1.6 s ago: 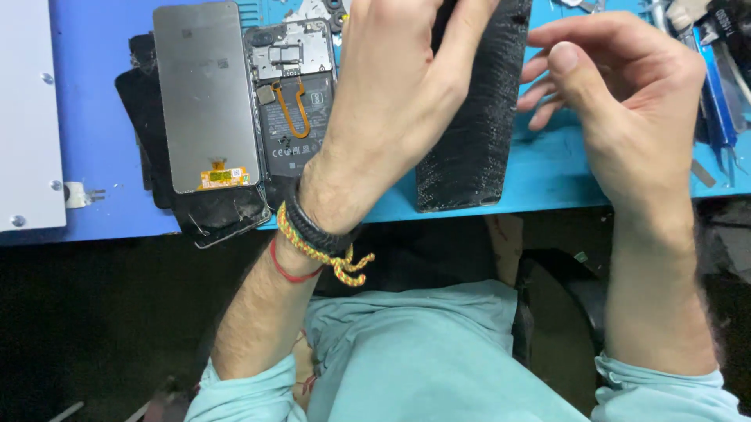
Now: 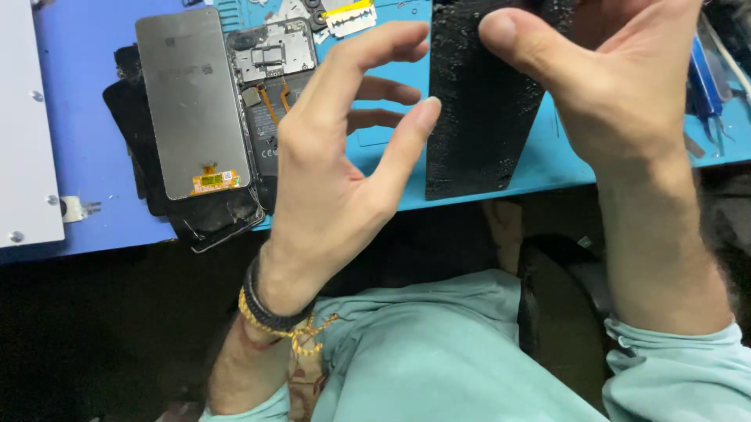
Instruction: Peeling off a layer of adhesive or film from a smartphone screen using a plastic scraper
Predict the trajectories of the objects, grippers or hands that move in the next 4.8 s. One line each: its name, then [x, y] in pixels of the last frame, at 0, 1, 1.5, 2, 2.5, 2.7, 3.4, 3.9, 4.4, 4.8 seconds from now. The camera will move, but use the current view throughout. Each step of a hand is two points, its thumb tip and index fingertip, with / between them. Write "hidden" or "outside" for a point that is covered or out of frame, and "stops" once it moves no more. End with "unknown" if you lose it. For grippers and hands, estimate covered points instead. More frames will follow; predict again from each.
black smartphone with cracked screen: [483, 100] [473, 96] [468, 101] stops
left hand: [430, 104]/[418, 39] [450, 31]/outside [443, 35]/[447, 11] [438, 26]/[441, 6] outside/[434, 12] [437, 27]/[441, 20] [445, 31]/[439, 6] [438, 5]/[435, 15] outside/[434, 12] [440, 35]/[441, 18]
right hand: [488, 12]/outside outside outside outside outside outside outside outside outside outside

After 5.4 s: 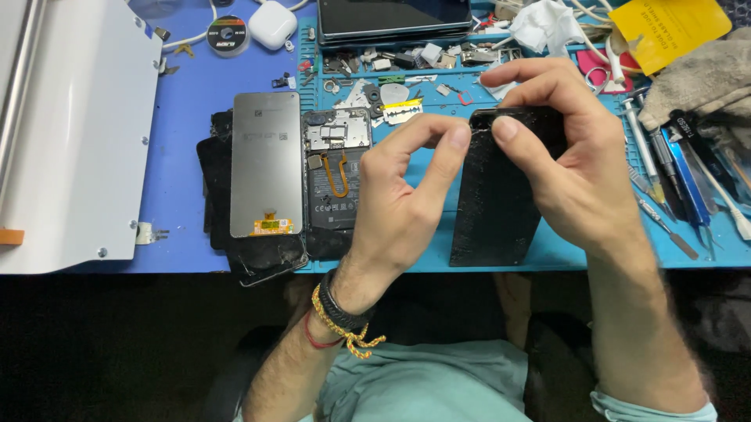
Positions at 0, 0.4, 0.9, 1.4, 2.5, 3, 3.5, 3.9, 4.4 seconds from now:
left hand: [459, 131]/[473, 146] [469, 136]/[467, 155] [468, 135]/[461, 157] [461, 119]/[425, 58] [452, 123]/[437, 70] [449, 118]/[434, 64] [485, 131]/[451, 62] [435, 125]/[445, 100] [478, 141]/[472, 145]
right hand: [498, 120]/[503, 113] [493, 115]/[495, 114] [497, 113]/[493, 113] [488, 109]/[491, 114] [502, 112]/[491, 110] [495, 124]/[492, 113] [527, 107]/[485, 106] [493, 117]/[496, 113] [500, 103]/[496, 114]

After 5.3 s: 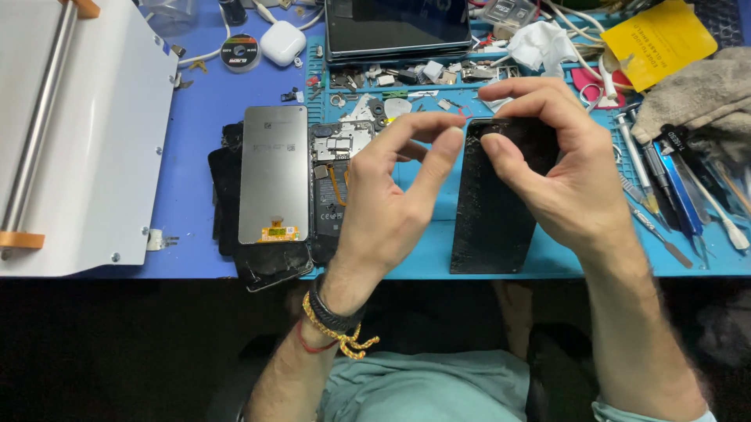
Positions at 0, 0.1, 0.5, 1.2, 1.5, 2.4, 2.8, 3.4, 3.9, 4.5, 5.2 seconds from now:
left hand: [456, 137]/[465, 127] [458, 121]/[460, 148] [467, 161]/[464, 174] [467, 149]/[466, 165] [487, 134]/[475, 153] [474, 150]/[478, 161] [471, 153]/[467, 172] [465, 155]/[461, 174] [466, 155]/[462, 175] [464, 154]/[456, 180] [480, 135]/[478, 157]
right hand: [489, 136]/[496, 123] [486, 146]/[496, 127] [486, 126]/[493, 129] [493, 130]/[493, 127] [500, 148]/[492, 124] [475, 138]/[500, 139] [486, 143]/[497, 140] [493, 128]/[492, 137] [500, 129]/[496, 130] [511, 129]/[490, 129] [535, 120]/[484, 122]

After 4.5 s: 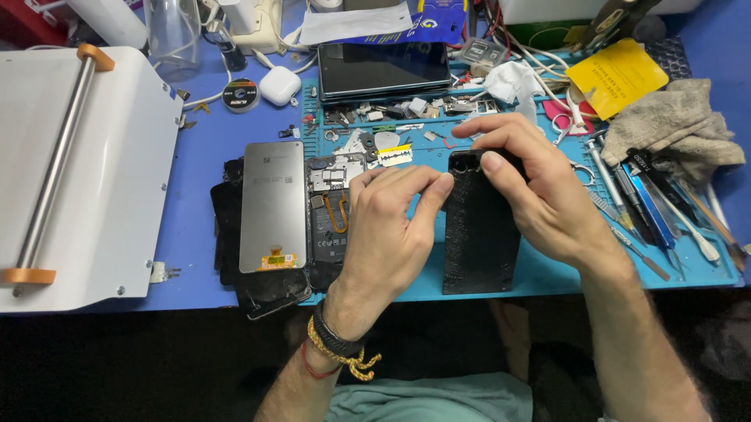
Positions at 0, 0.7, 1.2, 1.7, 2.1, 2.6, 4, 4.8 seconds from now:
left hand: [448, 179]/[442, 203] [460, 162]/[460, 182] [449, 159]/[457, 181] [439, 155]/[427, 198] [465, 165]/[456, 188] [442, 148]/[470, 155] [453, 174]/[454, 182] [454, 174]/[454, 178]
right hand: [488, 156]/[470, 157] [507, 148]/[464, 150] [492, 155]/[463, 149] [474, 169]/[468, 153] [512, 141]/[469, 141] [480, 172]/[483, 156] [468, 166]/[462, 151] [493, 154]/[472, 152]

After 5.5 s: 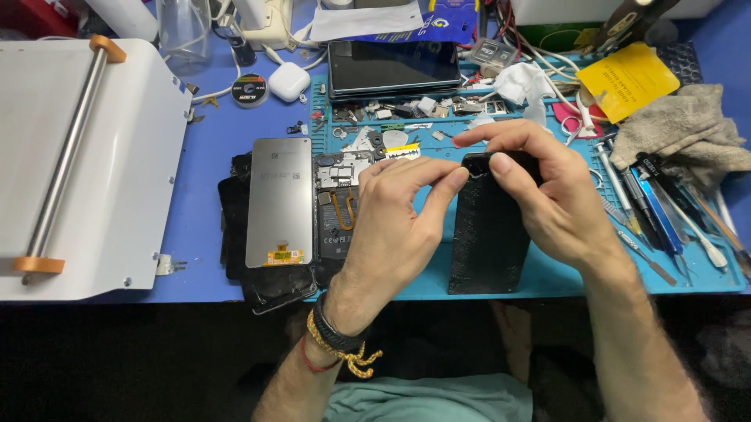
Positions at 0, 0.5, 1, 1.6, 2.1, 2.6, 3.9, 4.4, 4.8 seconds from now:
right hand: [496, 157]/[486, 160] [502, 160]/[487, 158] [508, 160]/[487, 160] [490, 155]/[487, 161] [482, 161]/[487, 162] [478, 168]/[488, 163] [512, 168]/[488, 164] [508, 165]/[483, 164] [500, 160]/[469, 153]

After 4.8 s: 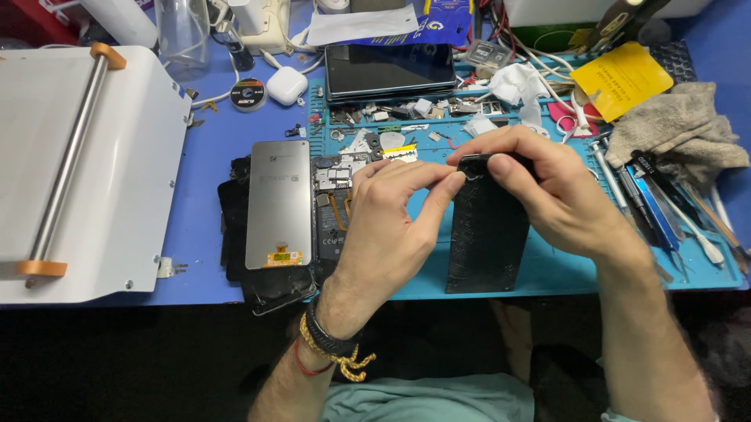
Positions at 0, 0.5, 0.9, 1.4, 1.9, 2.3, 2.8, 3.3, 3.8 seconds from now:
left hand: [459, 180]/[461, 185] [457, 181]/[460, 184] [459, 182]/[461, 187] [460, 179]/[461, 186] [451, 180]/[452, 185] [470, 170]/[475, 150] [471, 169]/[485, 160] [470, 169]/[484, 162] [465, 170]/[479, 162]
right hand: [493, 160]/[463, 153] [483, 160]/[456, 157] [519, 162]/[470, 148] [616, 113]/[596, 109] [489, 168]/[481, 156] [500, 163]/[488, 153] [501, 171]/[485, 159] [504, 172]/[476, 154] [501, 175]/[471, 153]

